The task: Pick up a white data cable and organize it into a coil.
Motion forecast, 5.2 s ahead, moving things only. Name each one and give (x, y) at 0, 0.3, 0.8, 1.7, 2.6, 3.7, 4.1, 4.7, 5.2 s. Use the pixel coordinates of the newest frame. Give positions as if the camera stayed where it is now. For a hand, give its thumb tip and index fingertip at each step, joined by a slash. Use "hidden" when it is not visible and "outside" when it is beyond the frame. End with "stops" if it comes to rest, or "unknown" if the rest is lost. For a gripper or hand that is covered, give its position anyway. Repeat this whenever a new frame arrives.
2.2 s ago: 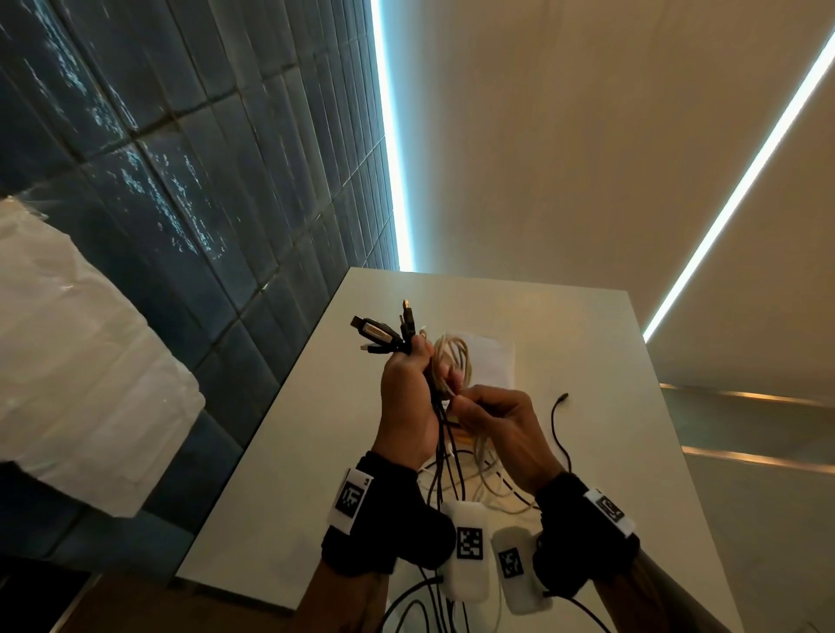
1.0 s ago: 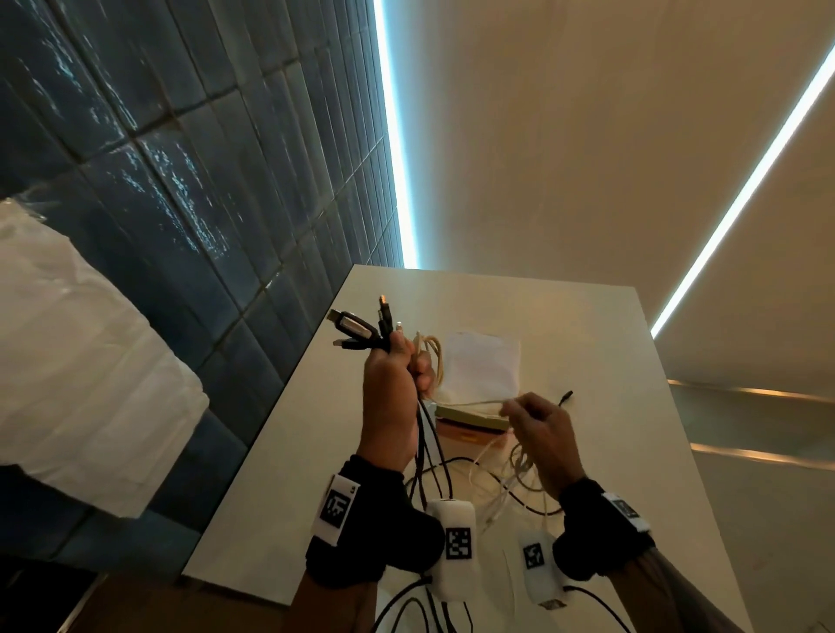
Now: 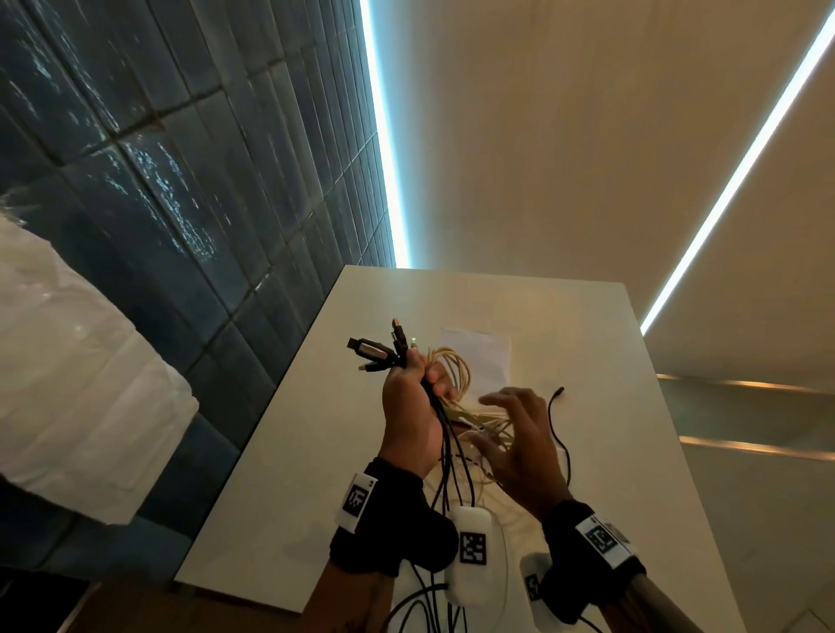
bundle of black cables: (436, 407) (435, 409) (419, 407) (437, 420) (449, 424) (412, 425) (404, 422) (429, 419) (425, 419)
off-white data cable: (454, 389) (457, 391) (465, 418) (490, 427) (499, 411) (474, 410) (465, 410) (483, 400) (485, 405)
thin white data cable: (483, 463) (486, 474) (479, 480) (476, 499) (488, 495) (465, 463) (461, 464) (472, 480) (489, 486)
left hand: (415, 352)/(425, 363) (409, 351)/(419, 361) (429, 350)/(438, 364) (486, 426)/(465, 402) (482, 414)/(462, 415) (439, 414)/(421, 407) (429, 412)/(413, 407) (461, 405)/(439, 407) (456, 412)/(433, 407)
right hand: (469, 439)/(481, 408) (481, 444)/(491, 445) (496, 428)/(489, 421) (511, 432)/(505, 428) (513, 409)/(506, 401) (617, 342)/(587, 345) (619, 366)/(639, 385) (474, 407)/(473, 408) (503, 411)/(495, 404)

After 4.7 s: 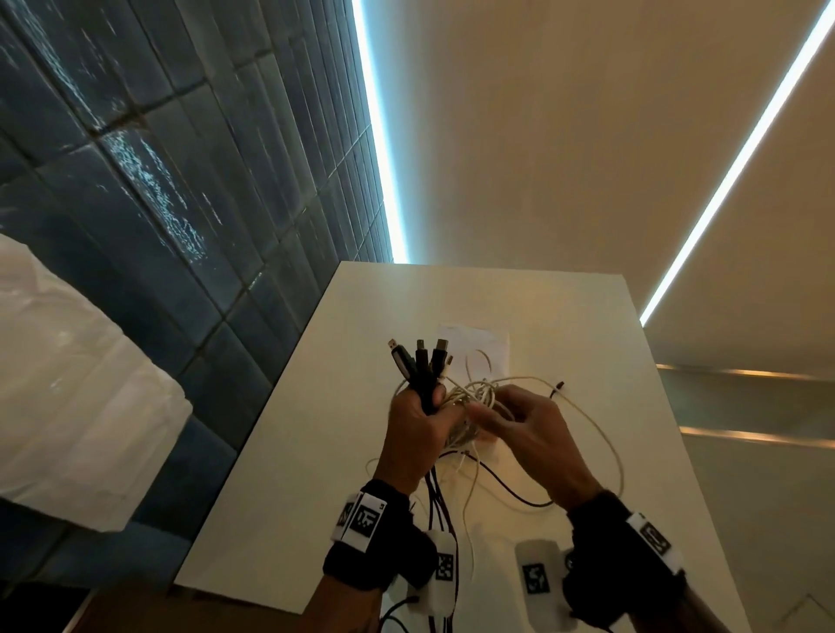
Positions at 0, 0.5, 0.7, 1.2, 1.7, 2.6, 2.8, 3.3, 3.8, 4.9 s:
bundle of black cables: (425, 420) (422, 420) (415, 418) (424, 417) (440, 420) (447, 420) (444, 419) (433, 416) (425, 424) (392, 417)
off-white data cable: (480, 399) (483, 404) (478, 409) (483, 408) (494, 410) (497, 421) (499, 416) (492, 411) (490, 416) (445, 406)
thin white data cable: (470, 483) (488, 489) (486, 489) (489, 495) (492, 488) (501, 507) (495, 499) (489, 485) (498, 491) (499, 468)
left hand: (458, 405)/(435, 408) (453, 412)/(430, 408) (444, 405)/(421, 404) (460, 412)/(434, 408) (476, 416)/(456, 411) (484, 428)/(460, 413) (483, 426)/(458, 410) (471, 422)/(449, 411) (464, 427)/(440, 414) (429, 406)/(402, 394)
right hand: (471, 408)/(470, 408) (501, 410)/(492, 404) (516, 405)/(499, 406) (501, 409)/(496, 410) (510, 396)/(504, 397) (511, 392)/(512, 405) (532, 383)/(522, 392) (542, 370)/(531, 381) (547, 358)/(520, 376) (566, 358)/(544, 365)

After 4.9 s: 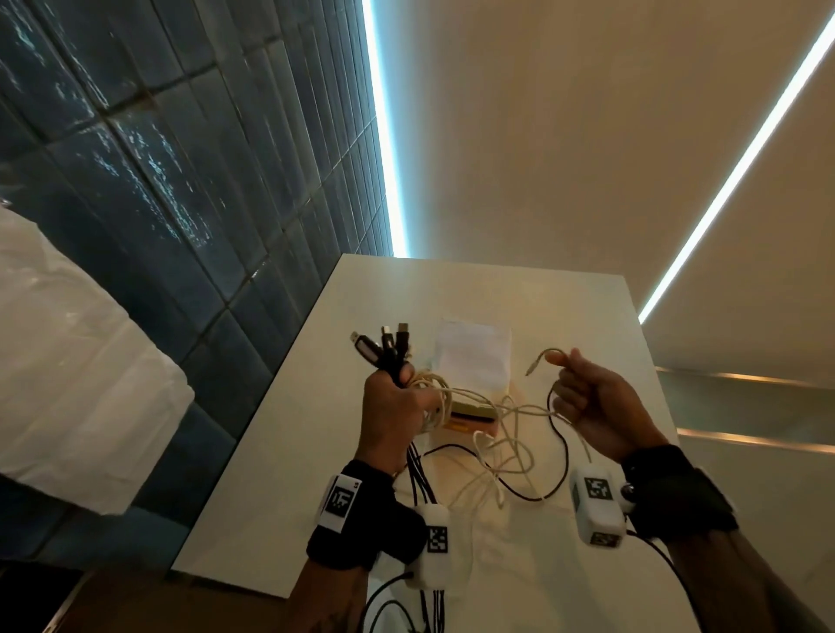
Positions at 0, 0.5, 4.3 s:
bundle of black cables: (398, 407) (404, 390) (420, 384)
off-white data cable: (450, 398) (442, 385) (477, 404)
thin white data cable: (502, 459) (480, 469) (510, 490)
left hand: (434, 397)/(408, 384) (439, 385)/(412, 373) (417, 333)/(403, 340)
right hand: (571, 353)/(549, 360) (468, 391)/(462, 375) (799, 495)/(793, 496)

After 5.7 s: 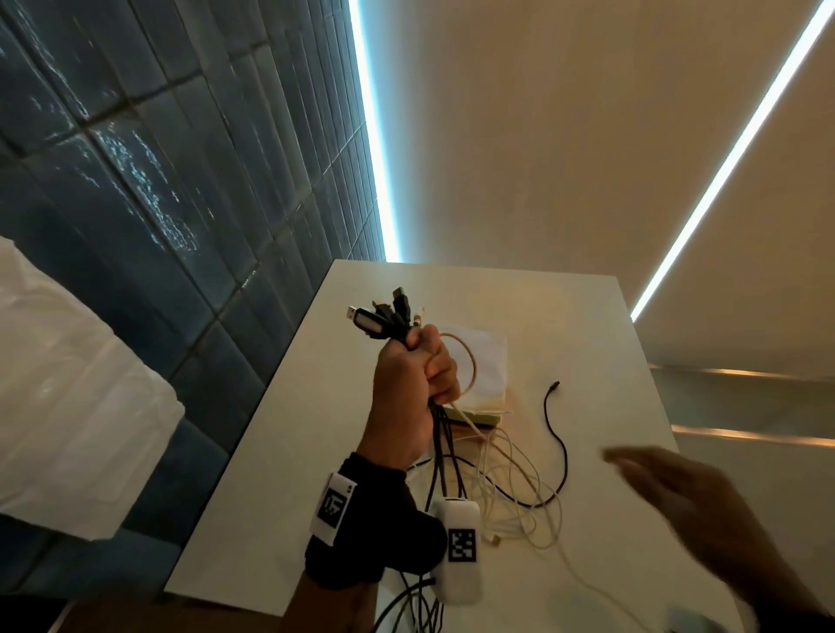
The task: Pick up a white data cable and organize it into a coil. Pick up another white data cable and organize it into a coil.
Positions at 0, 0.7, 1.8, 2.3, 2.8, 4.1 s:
bundle of black cables: hidden (422, 390) (376, 389) (362, 422) (369, 420) (402, 410)
off-white data cable: hidden (481, 423) (457, 490) (399, 488) (427, 475) (453, 467)
black data cable: (528, 505) (528, 505) (528, 505) (528, 505) (537, 505) (505, 490)

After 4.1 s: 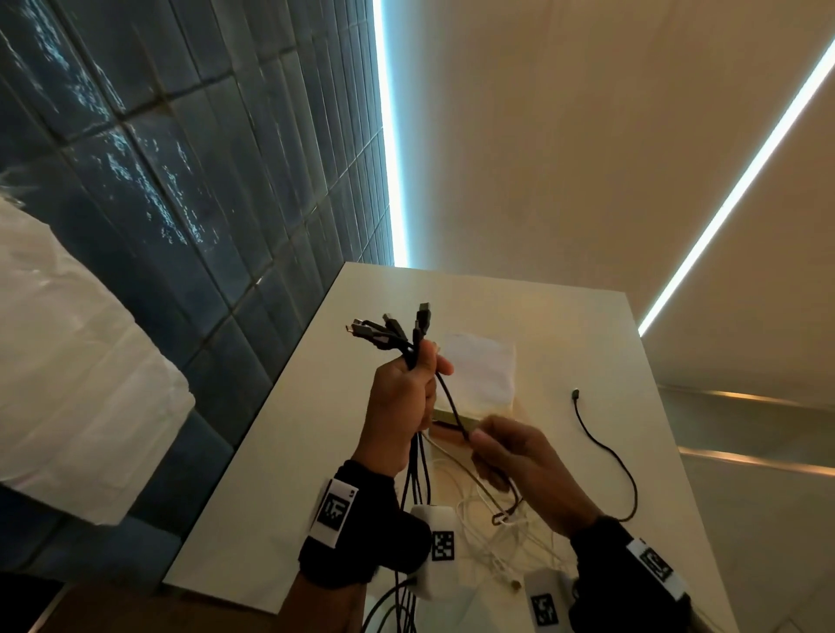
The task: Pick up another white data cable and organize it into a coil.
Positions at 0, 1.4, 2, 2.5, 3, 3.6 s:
bundle of black cables: (415, 411) (407, 414) (397, 404) (397, 407) (422, 396) (400, 405)
off-white data cable: (463, 470) (457, 469) (468, 447) (455, 462) (475, 462) (465, 449)
black data cable: (515, 496) (515, 446) (467, 422) (488, 376) (463, 379) (440, 412)
left hand: (427, 340)/(447, 371) (404, 341)/(430, 366) (377, 309)/(390, 347) (391, 316)/(404, 350) (397, 313)/(413, 343) (391, 310)/(401, 350)
right hand: (474, 434)/(467, 449) (467, 366)/(470, 383) (474, 425)/(482, 448) (498, 381)/(495, 399) (456, 406)/(458, 429) (471, 430)/(476, 450)

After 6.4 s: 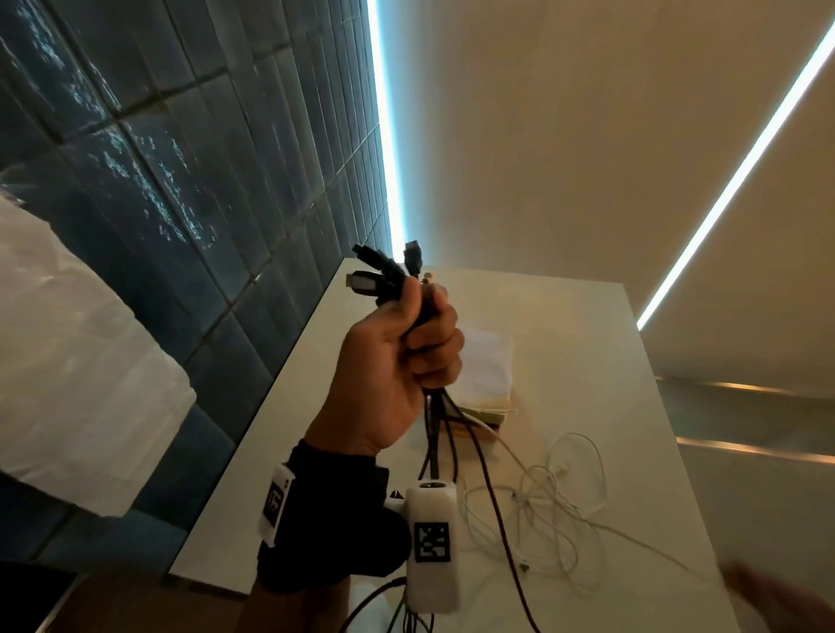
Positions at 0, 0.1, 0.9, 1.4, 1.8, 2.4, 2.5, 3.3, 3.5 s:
bundle of black cables: hidden hidden (378, 393) (396, 383) (405, 384) (434, 399) (422, 401) (429, 384) (414, 378)
off-white data cable: hidden hidden (441, 447) (450, 438) (469, 430) (474, 446) (478, 444) (468, 416) (471, 424)
thin white data cable: (551, 509) (551, 509) (551, 509) (556, 487) (548, 498) (520, 478) (511, 475) (521, 497) (516, 482)

